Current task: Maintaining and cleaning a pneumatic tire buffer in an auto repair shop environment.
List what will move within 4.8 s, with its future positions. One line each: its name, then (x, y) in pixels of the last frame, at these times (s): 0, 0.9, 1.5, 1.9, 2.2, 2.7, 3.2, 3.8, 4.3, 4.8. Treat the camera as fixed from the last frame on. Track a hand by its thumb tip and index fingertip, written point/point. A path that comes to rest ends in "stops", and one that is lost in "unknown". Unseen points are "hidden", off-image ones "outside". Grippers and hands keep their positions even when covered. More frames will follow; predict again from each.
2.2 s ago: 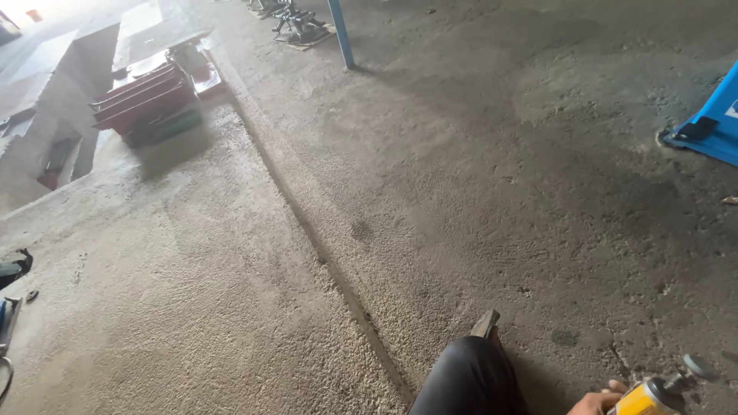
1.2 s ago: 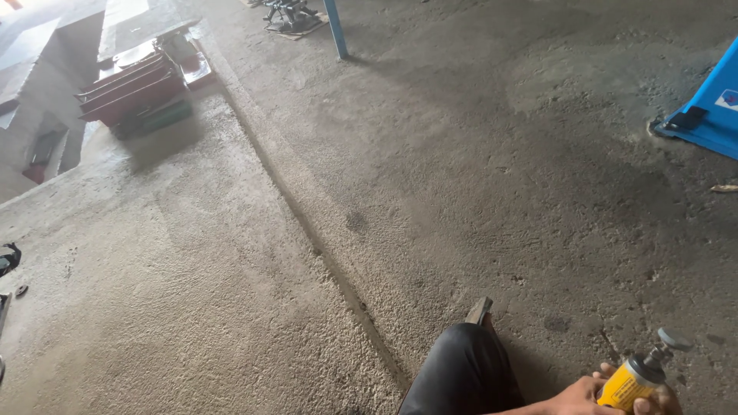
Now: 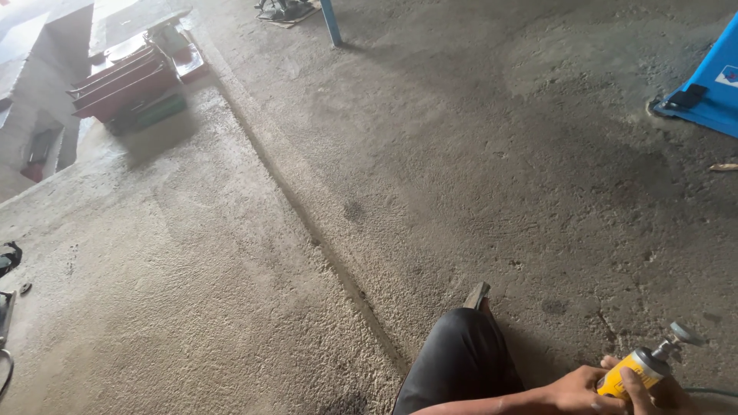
yellow pneumatic tire buffer: (632, 375) (634, 380) (600, 369) (595, 366) (596, 368) (588, 376) (596, 379) (596, 380) (593, 382) (589, 379)
left hand: (620, 404)/(617, 388) (609, 380)/(608, 358) (622, 387)/(592, 361) (614, 385)/(585, 361) (613, 383)/(586, 359) (611, 396)/(595, 361) (621, 395)/(612, 354) (623, 396)/(616, 353) (621, 397)/(616, 358) (619, 396)/(615, 361)
right hand: (623, 390)/(610, 380) (625, 372)/(634, 373) (588, 381)/(614, 364) (585, 382)/(610, 367) (586, 380)/(607, 365) (581, 375)/(607, 372) (582, 373)/(615, 374) (584, 372)/(619, 374) (588, 374)/(617, 378) (581, 375)/(615, 380)

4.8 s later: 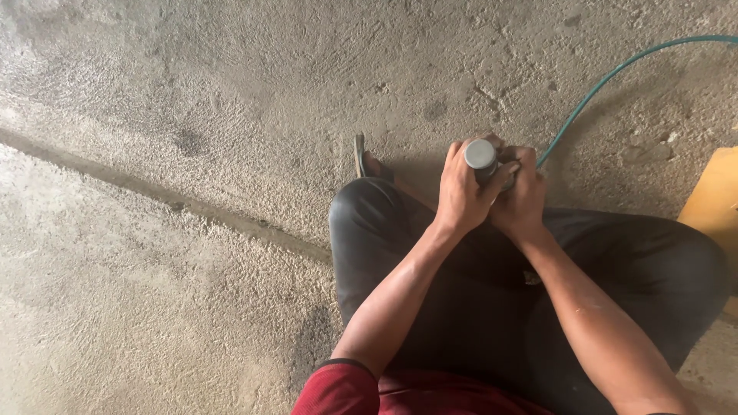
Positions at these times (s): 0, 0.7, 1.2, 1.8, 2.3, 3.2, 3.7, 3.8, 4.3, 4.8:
yellow pneumatic tire buffer: (484, 172) (490, 167) (577, 129) (550, 130) (527, 128) (528, 125) (524, 122) (522, 122) (518, 126) (524, 121)
left hand: (512, 170)/(496, 141) (509, 162)/(499, 132) (503, 145)/(524, 105) (511, 142)/(520, 134) (492, 149)/(513, 84) (498, 136)/(521, 92) (485, 146)/(520, 91) (482, 147)/(520, 93) (482, 136)/(516, 106) (487, 133)/(517, 99)
right hand: (478, 171)/(506, 156) (484, 169)/(510, 145) (632, 99)/(560, 108) (601, 105)/(550, 106) (560, 108)/(562, 64) (531, 120)/(537, 86) (524, 118)/(529, 82) (524, 116)/(529, 79) (539, 109)/(523, 81) (543, 107)/(528, 85)

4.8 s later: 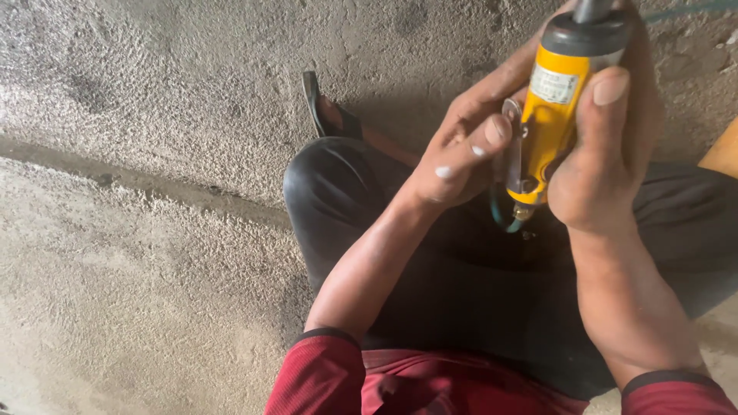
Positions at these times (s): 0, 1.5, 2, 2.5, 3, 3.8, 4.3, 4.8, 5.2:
yellow pneumatic tire buffer: (557, 104) (550, 103) (544, 110) (525, 117) (509, 116) (516, 114) (564, 92) (557, 134) (553, 141)
left hand: (495, 125)/(537, 51) (495, 132)/(529, 48) (491, 142)/(533, 45) (480, 134)/(532, 40) (474, 119)/(519, 42) (484, 124)/(525, 38) unknown
right hand: (612, 97)/(570, 37) (626, 85)/(561, 72) (615, 84)/(555, 56) (585, 80)/(542, 29) (564, 74)/(531, 24) (573, 70)/(528, 21) (643, 43)/(565, 23) (648, 95)/(562, 54) (643, 97)/(557, 70)

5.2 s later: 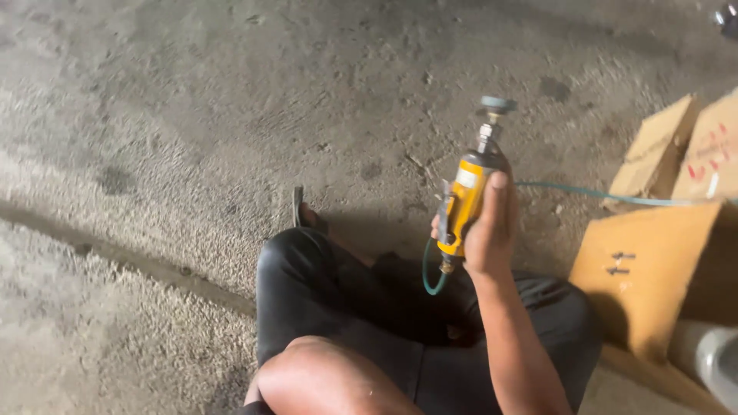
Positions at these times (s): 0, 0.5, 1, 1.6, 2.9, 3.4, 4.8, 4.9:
yellow pneumatic tire buffer: (466, 198) (472, 191) (475, 180) (448, 200) (451, 175) (479, 179) (528, 185) (528, 185)
left hand: (387, 242)/(384, 214) (467, 326)/(451, 233) (467, 196)/(450, 146) (427, 196)/(433, 152) (432, 183)/(434, 133) (418, 179)/(442, 140) (423, 174)/(414, 159) (424, 171)/(416, 155)
right hand: (503, 174)/(467, 162) (515, 166)/(482, 152) (506, 160)/(474, 146) (469, 173)/(449, 161) (424, 199)/(450, 158) (471, 178)/(467, 168) (590, 166)/(507, 135) (585, 166)/(508, 137)

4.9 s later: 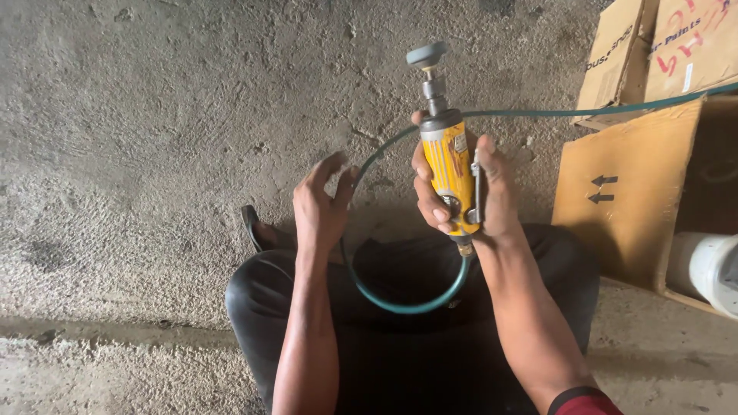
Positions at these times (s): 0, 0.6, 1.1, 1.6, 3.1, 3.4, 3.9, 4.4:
yellow pneumatic tire buffer: (450, 168) (393, 166) (393, 170) (385, 173) (371, 163) (369, 164) (363, 163) (363, 163)
left hand: (354, 171)/(342, 155) (408, 206)/(379, 138) (382, 204)/(368, 143) (375, 195)/(385, 173) (345, 174)/(349, 128) (341, 171)/(354, 130) (332, 169)/(363, 135) (333, 168)/(357, 131)
right hand: (498, 135)/(417, 120) (410, 176)/(416, 107) (395, 182)/(403, 106) (389, 183)/(387, 121) (370, 191)/(380, 128) (369, 190)/(376, 130) (362, 192)/(370, 135) (366, 190)/(370, 137)

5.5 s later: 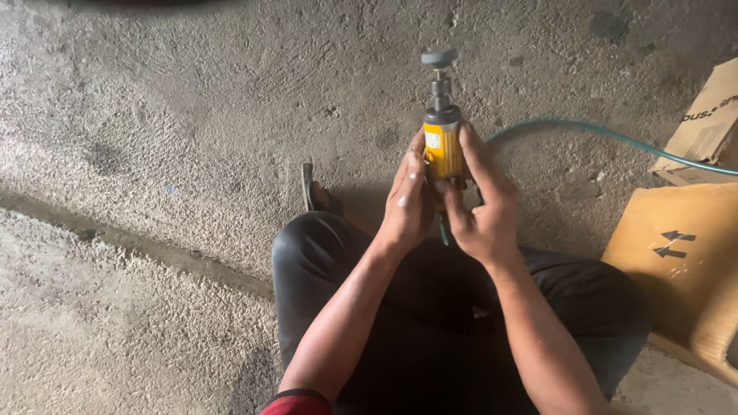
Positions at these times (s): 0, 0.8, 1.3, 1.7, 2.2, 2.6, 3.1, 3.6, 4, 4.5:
yellow pneumatic tire buffer: (443, 151) (441, 147) (454, 148) (492, 149) (632, 127) (599, 158) (589, 160) (607, 156) (603, 154) (597, 152)
left hand: (410, 151)/(436, 124) (410, 146)/(437, 114) (411, 162)/(432, 109) (440, 174)/(450, 132) (451, 167)/(463, 156) (478, 204)/(468, 176) (477, 212)/(468, 184) (487, 222)/(480, 196) (488, 224)/(485, 192) (489, 226)/(487, 196)
right hand: (441, 179)/(463, 129) (440, 178)/(459, 122) (443, 207)/(436, 139) (480, 189)/(473, 152) (588, 152)/(619, 124) (598, 144)/(610, 141) (578, 142)/(595, 131) (608, 146)/(625, 133) (635, 134)/(652, 123) (611, 134)/(627, 129)

